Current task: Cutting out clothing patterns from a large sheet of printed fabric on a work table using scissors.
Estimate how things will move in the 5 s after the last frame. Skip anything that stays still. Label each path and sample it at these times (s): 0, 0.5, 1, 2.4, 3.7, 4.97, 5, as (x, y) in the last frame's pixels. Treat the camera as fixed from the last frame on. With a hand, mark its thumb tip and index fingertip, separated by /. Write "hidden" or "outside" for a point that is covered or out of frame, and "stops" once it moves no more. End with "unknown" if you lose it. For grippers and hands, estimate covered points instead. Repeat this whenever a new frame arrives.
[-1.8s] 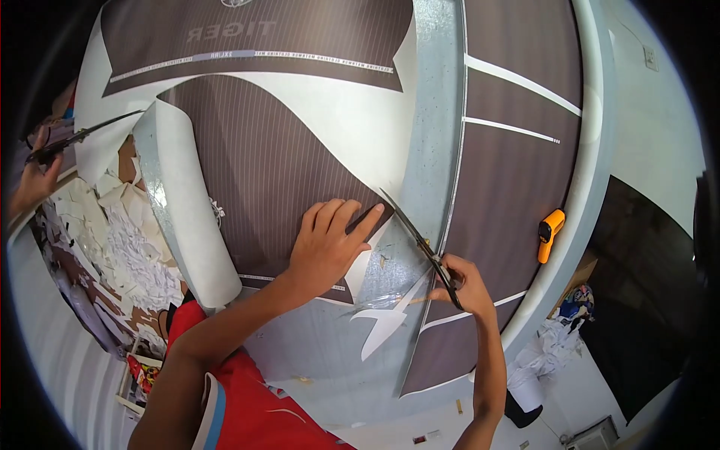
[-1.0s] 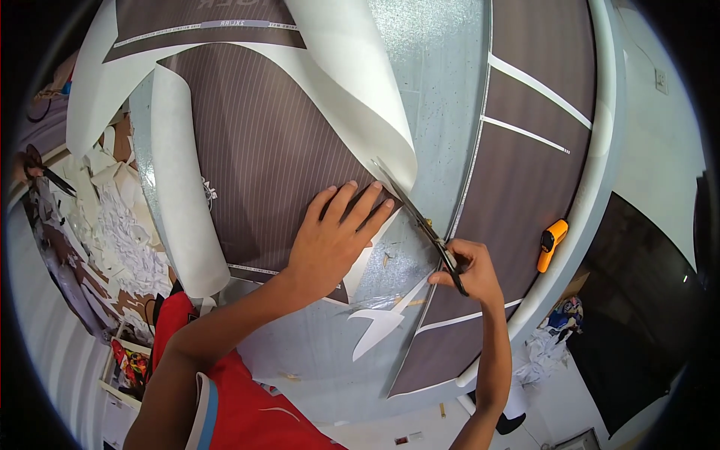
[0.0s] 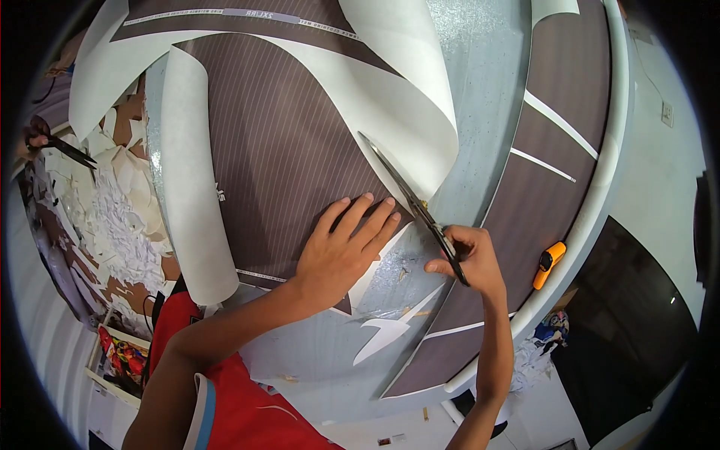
large black-handled scissors: (421, 209) (396, 180) (384, 162) (364, 96) (352, 68) (318, 16) (318, 13)
left hand: (375, 256)/(394, 217) (375, 248)/(392, 219) (379, 255)/(394, 223) (384, 253)/(398, 222) (385, 255)/(396, 228) (389, 258)/(401, 227) (390, 259)/(402, 227)
right hand: (424, 269)/(454, 257) (404, 247)/(432, 239) (394, 231)/(425, 225) (398, 176)/(432, 160) (399, 136)/(440, 115) (390, 60)/(421, 29) (391, 58)/(421, 25)

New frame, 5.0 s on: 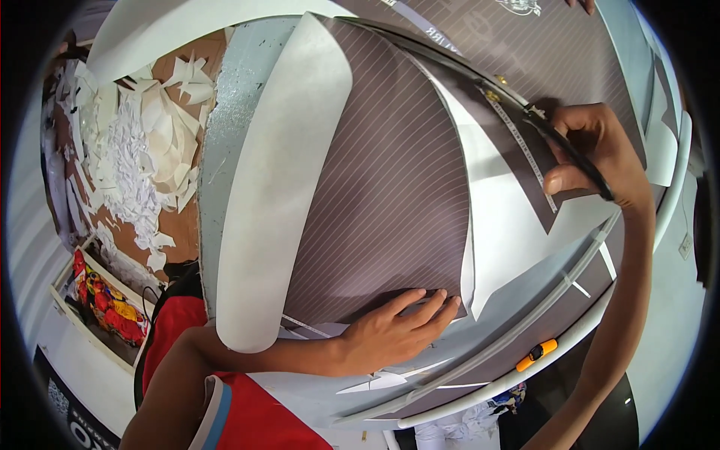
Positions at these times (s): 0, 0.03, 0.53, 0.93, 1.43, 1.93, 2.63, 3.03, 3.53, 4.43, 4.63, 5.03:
large black-handled scissors: (498, 91) (499, 87) (519, 88) (552, 271) (343, 397) (277, 391) (264, 412) stops
pinstriped sleeve pattern piece: (354, 191) (354, 191) (354, 191) (354, 191) (348, 277) (307, 357) (275, 336) (169, 418) (91, 367) (65, 339) (66, 340) (61, 345)
left hand: (424, 332)/(447, 310) (425, 332)/(447, 310) (421, 321)/(445, 304) (412, 321)/(442, 300) (342, 350)/(368, 341) (301, 359)/(325, 374) (202, 363)/(236, 343) (209, 377)/(230, 370) (141, 383)/(132, 363) (77, 357)/(77, 355) (78, 358)/(79, 356) (79, 365)/(79, 363)
right hand: (542, 195)/(569, 158) (544, 191)/(571, 154) (541, 177)/(574, 151) (513, 314)/(548, 289) (307, 395)/(315, 397) (262, 362)/(269, 372) (276, 345)/(281, 336) (168, 412)/(172, 412) (68, 363)/(69, 366) (44, 331)/(45, 333) (47, 334)/(47, 334) (50, 339)/(50, 339)

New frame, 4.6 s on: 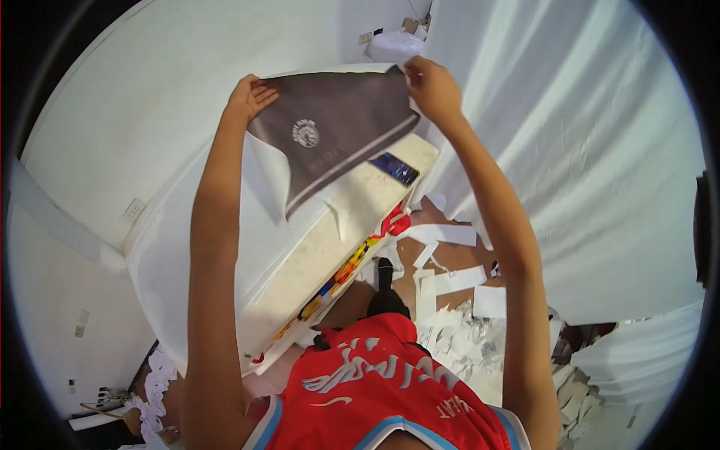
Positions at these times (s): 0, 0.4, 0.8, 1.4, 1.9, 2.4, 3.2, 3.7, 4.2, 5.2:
pinstriped sleeve pattern piece: (326, 126) (325, 52) (324, 80) (316, 132) stops
left hand: (257, 75)/(260, 81) (250, 33)/(254, 36) (266, 116)/(271, 117) (283, 172)/(280, 176) (316, 147)/(302, 136) (316, 145)/(304, 136) (273, 122)/(262, 120) (293, 121)/(282, 113) (290, 123)/(281, 115) (329, 146)/(317, 133)
right hand: (410, 70)/(409, 65) (377, 14)/(376, 10) (395, 93)/(389, 86) (384, 145)/(377, 137) (328, 111)/(327, 102) (334, 100)/(338, 90) (327, 123)/(325, 108) (295, 104)/(293, 90) (320, 114)/(318, 98) unknown

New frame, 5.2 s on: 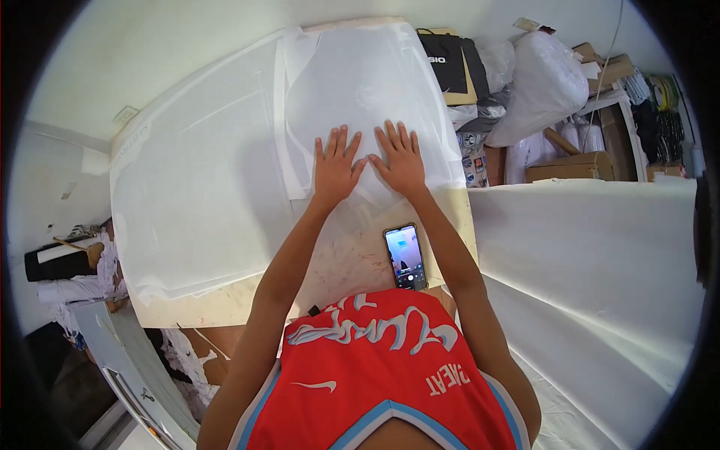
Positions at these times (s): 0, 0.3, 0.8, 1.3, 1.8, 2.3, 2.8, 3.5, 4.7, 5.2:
long brown printed sheet with rolled edge: (122, 391) (122, 391) (122, 391) (122, 391) (122, 391) (122, 391) (122, 391) (122, 391) (154, 420) (154, 420)
left hand: (364, 161)/(359, 134) (370, 157)/(362, 128) (306, 277)/(295, 258) (278, 331)/(271, 317) (221, 372)/(215, 367) (192, 368)/(193, 366) (170, 393)/(173, 388) (144, 403)/(151, 398) (145, 387)/(146, 385) (142, 389)/(145, 386)

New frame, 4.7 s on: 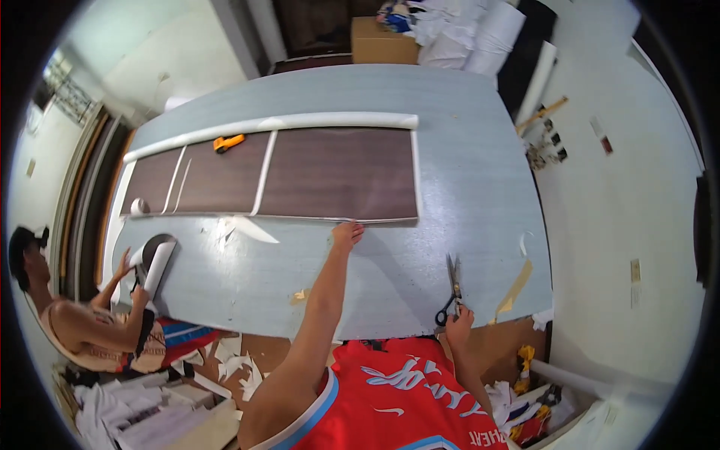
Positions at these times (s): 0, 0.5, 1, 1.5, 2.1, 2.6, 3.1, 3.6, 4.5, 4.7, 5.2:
left hand: (355, 219)/(357, 220) (364, 230)/(366, 236) (257, 216)/(265, 219) (262, 228)/(254, 226) (261, 299)/(248, 301) (244, 221)/(249, 228) (248, 225)/(252, 231) (261, 226)/(235, 229) (280, 229)/(260, 226) (280, 229)/(258, 227) (283, 228)/(252, 228)
right hand: (451, 316)/(460, 306) (450, 314)/(462, 306) (422, 273)/(428, 275) (424, 222)/(423, 227) (434, 232)/(431, 246) (426, 228)/(426, 236) (430, 236)/(427, 241) (413, 254)/(422, 251) (384, 286)/(408, 265) stops

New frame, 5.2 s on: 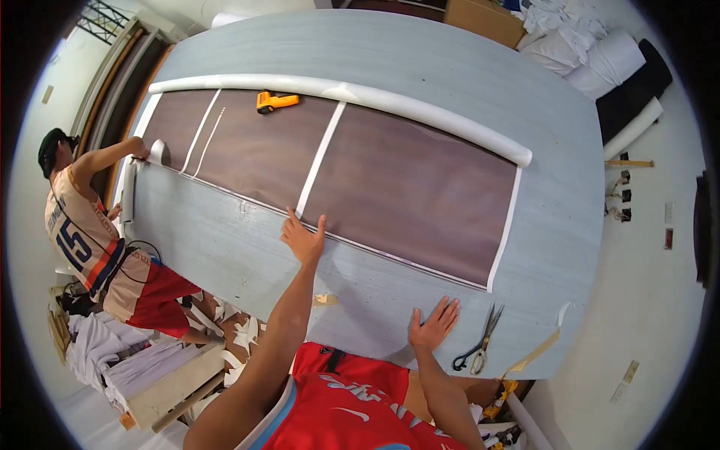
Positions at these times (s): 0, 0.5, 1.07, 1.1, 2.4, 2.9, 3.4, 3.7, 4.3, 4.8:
long brown printed sheet with rolled edge: (315, 155) (315, 155) (315, 155) (315, 155) (308, 160) (306, 177) stops
left hand: (323, 217)/(287, 208) (323, 215)/(285, 206) (285, 222)/(278, 220) (285, 222)/(281, 220) (299, 215)/(302, 226) (296, 232)/(300, 243) stops
right hand: (418, 311)/(448, 297) (418, 309)/(449, 296) (417, 308)/(447, 295) (417, 308)/(448, 295) (458, 340)/(478, 336) (462, 339)/(482, 334) (459, 334)/(484, 332) stops

